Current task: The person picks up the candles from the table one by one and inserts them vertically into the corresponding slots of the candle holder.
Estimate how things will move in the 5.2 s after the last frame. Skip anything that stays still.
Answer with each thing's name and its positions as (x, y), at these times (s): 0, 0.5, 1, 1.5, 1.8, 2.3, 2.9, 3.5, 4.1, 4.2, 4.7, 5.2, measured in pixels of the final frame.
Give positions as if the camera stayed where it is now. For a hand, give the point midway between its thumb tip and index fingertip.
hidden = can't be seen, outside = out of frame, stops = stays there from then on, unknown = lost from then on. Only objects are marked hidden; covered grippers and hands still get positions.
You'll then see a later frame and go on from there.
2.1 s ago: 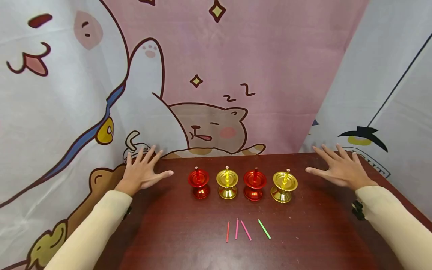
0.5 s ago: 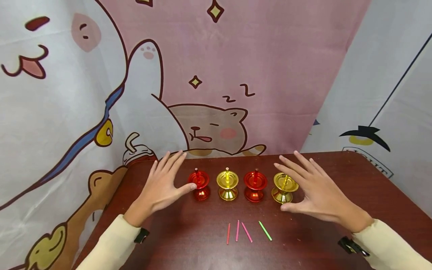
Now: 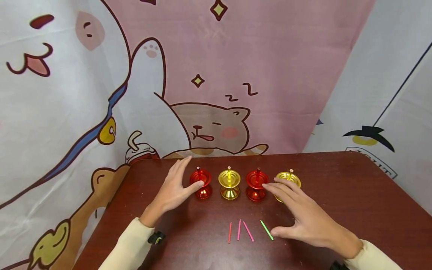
green candle: (267, 229) (267, 229) (267, 229) (267, 229) (265, 227) (263, 227) (263, 227) (248, 219) (229, 210) (226, 208) (215, 195) (205, 182)
left hand: (202, 170) (202, 169) (204, 172) (205, 175) (205, 176) stops
right hand: (271, 209) (268, 218) (270, 227) (271, 232) (272, 233) (271, 233) (275, 231) (260, 223) (241, 216) (238, 214) (224, 201) (213, 189)

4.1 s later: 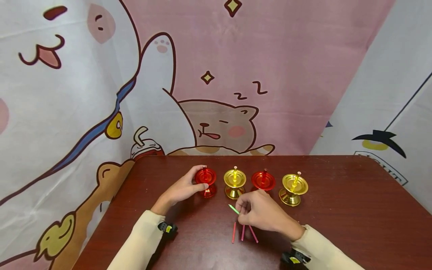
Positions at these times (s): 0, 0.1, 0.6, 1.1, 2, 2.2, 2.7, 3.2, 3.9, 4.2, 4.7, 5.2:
green candle: (235, 210) (232, 208) (221, 194) (211, 181) (203, 163) (202, 162) (202, 161) (200, 163) stops
right hand: (247, 216) (243, 214) (230, 201) (219, 188) (208, 169) stops

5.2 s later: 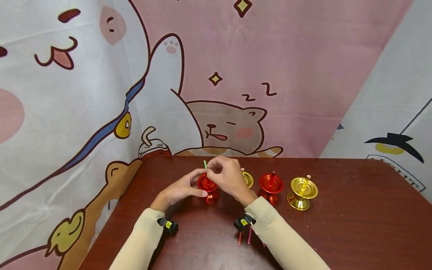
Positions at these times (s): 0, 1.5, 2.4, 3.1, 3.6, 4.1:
left hand: (213, 183) (200, 157) (239, 177) (243, 179) (244, 181) (247, 182)
right hand: (213, 170) (238, 193) (265, 228) (264, 237) (270, 238) (276, 240)

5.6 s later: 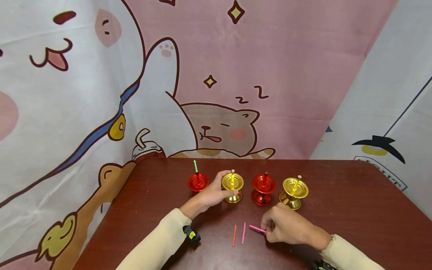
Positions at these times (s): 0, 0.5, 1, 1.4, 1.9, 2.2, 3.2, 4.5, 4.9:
pink candle: (259, 229) (249, 211) (240, 190) (235, 172) (233, 162) stops
right hand: (272, 235) (261, 219) (248, 198) (241, 180) (237, 168) (237, 168) (237, 169) (241, 175) (247, 205)

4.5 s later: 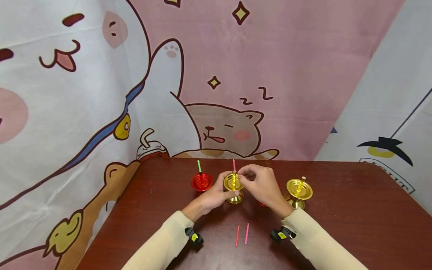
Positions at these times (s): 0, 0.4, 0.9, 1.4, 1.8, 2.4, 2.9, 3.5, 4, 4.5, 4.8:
pink candle: (247, 233) (247, 233) (247, 233) (248, 231) (248, 230) (251, 236) (257, 238) (264, 243) (268, 233) (272, 202) (272, 184)
left hand: (241, 183) (241, 182) (240, 182) (236, 187) (238, 202) (261, 203) (269, 192) (272, 188) stops
right hand: (245, 176) (250, 205) (251, 237) (253, 241) (256, 241) (262, 241) (269, 243) (280, 245) (285, 240) (281, 211) (279, 193)

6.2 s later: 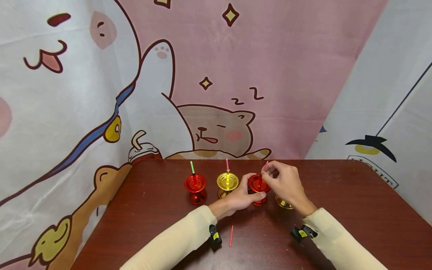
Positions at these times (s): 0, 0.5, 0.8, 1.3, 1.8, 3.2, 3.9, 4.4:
red-orange candle: (232, 235) (232, 235) (232, 235) (232, 235) (232, 235) (235, 235) (251, 237) (261, 242)
left hand: (265, 185) (265, 184) (265, 185) (265, 185) (265, 185) (265, 185) (263, 187) (267, 203)
right hand: (269, 172) (269, 168) (268, 168) (266, 171) (269, 184) (244, 240) (262, 241) (274, 244)

